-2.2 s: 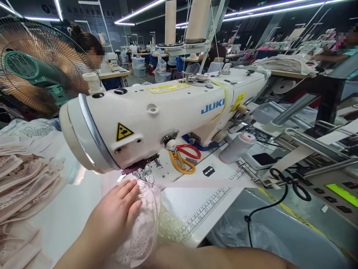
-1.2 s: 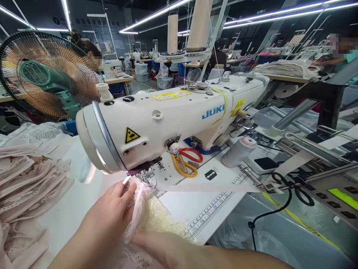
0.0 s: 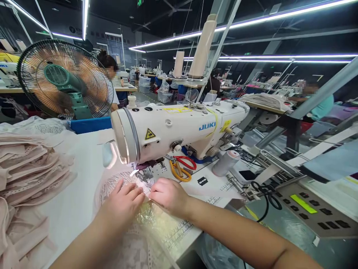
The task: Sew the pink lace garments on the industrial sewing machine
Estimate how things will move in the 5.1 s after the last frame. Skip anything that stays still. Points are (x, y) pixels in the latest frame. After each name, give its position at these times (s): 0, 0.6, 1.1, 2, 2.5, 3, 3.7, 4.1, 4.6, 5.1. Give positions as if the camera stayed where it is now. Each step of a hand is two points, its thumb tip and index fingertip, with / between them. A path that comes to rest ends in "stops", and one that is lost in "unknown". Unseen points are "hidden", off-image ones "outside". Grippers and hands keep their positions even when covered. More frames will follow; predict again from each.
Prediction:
pink lace garment: (133, 228) (133, 229) (126, 231) (124, 219) (115, 224) (132, 222) (135, 223) (135, 221) (134, 217) (132, 215)
left hand: (134, 204)/(144, 198) (130, 199)/(143, 195) (125, 191)/(140, 189) (126, 193)/(138, 190) (118, 179)/(115, 184) (118, 204)/(130, 191) (128, 192)/(135, 186) (130, 190)/(133, 191) (128, 185)/(132, 183) (128, 191)/(122, 183)
right hand: (150, 198)/(153, 198) (151, 196)/(148, 194) (152, 196)/(145, 190) (152, 194)/(146, 190) (132, 258)/(124, 221) (149, 214)/(143, 214) (154, 206)/(147, 202) (154, 204)/(146, 197) (152, 200)/(144, 190) (150, 203)/(150, 202)

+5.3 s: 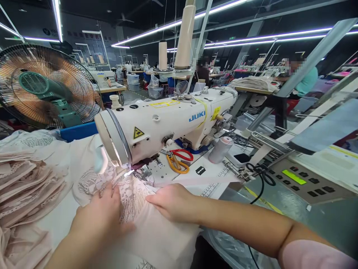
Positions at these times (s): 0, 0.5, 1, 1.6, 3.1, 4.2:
pink lace garment: (134, 217) (133, 212) (131, 207) (128, 202) (121, 185) (110, 174)
left hand: (128, 221)/(116, 186) (123, 210)/(110, 178) (118, 197)/(113, 170) (115, 187)/(111, 168) (129, 216)/(144, 197) (136, 203)/(138, 186)
right hand: (157, 206)/(151, 205) (158, 199)/(149, 194) (158, 202)/(141, 183) (158, 201)/(144, 187) (166, 199)/(154, 196) (159, 202)/(140, 181)

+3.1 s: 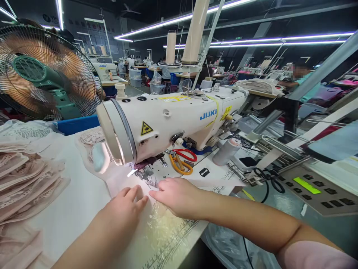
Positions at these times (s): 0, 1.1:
pink lace garment: (120, 183) (109, 171)
left hand: (129, 218)/(144, 197) (136, 203)/(138, 185)
right hand: (168, 201)/(155, 196) (160, 203)/(141, 180)

